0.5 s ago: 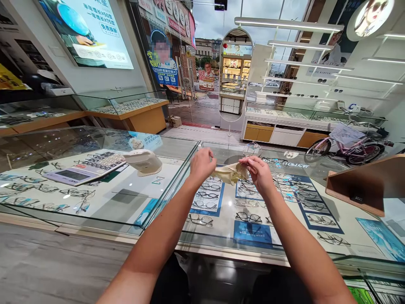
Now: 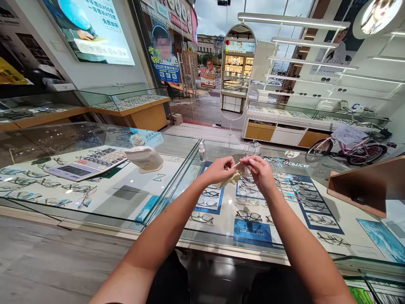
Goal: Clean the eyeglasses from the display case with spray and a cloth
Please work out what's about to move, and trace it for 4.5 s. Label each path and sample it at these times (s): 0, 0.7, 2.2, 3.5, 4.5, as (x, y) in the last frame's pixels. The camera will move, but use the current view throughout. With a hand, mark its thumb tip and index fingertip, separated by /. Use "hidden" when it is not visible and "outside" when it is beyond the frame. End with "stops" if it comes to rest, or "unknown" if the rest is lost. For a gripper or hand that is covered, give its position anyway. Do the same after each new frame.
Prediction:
left hand: (235, 170)/(232, 170) (232, 181)/(233, 176) (228, 149)/(223, 155) (240, 159)/(237, 164) (239, 161)/(239, 160)
right hand: (249, 159)/(246, 161) (251, 158)/(247, 160) (246, 162)/(243, 164) (237, 169)/(234, 175) (239, 168)/(236, 172)

